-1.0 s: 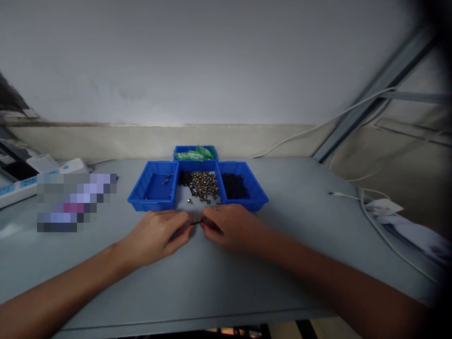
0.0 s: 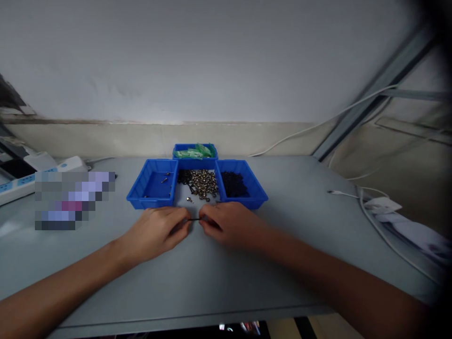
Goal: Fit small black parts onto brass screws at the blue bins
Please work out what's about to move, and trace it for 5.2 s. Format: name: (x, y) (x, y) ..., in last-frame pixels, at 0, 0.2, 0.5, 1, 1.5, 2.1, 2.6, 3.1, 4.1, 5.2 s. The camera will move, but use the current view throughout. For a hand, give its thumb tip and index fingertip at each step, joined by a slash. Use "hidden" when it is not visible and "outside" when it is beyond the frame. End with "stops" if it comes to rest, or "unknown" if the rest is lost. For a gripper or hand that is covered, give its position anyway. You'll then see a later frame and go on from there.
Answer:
left hand: (188, 226)/(186, 228) (191, 227)/(189, 228) (190, 231)/(192, 231) (193, 229)/(192, 230) (189, 226)/(186, 227) (194, 233)/(199, 231) (188, 228)/(185, 230) (190, 233)/(183, 236) (193, 229)/(197, 223) (189, 225)/(190, 223)

